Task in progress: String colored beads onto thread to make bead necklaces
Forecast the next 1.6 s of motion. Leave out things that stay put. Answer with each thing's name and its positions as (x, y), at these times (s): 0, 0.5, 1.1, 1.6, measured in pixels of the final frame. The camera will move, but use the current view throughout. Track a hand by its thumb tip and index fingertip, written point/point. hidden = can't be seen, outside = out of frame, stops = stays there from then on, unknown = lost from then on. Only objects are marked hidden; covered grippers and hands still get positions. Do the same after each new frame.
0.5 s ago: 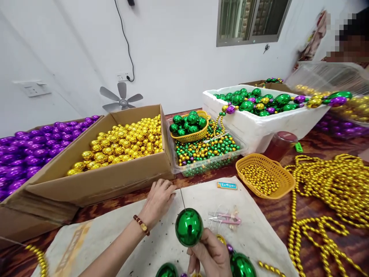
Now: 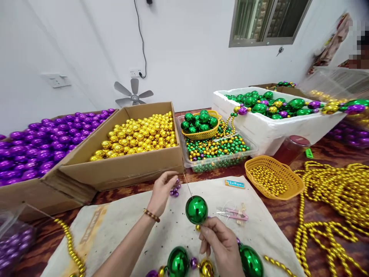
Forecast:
bead strand with needle and large green bead: (197, 210) (186, 222) (187, 221) (179, 207)
small purple bead: (178, 185) (159, 185) (165, 183) (172, 193)
left hand: (178, 179)/(183, 177) (157, 181)/(160, 179) (163, 182)/(162, 180) (172, 188)/(178, 186)
right hand: (204, 226)/(203, 237) (196, 239)/(197, 248) (196, 237)/(197, 247) (187, 221)/(187, 229)

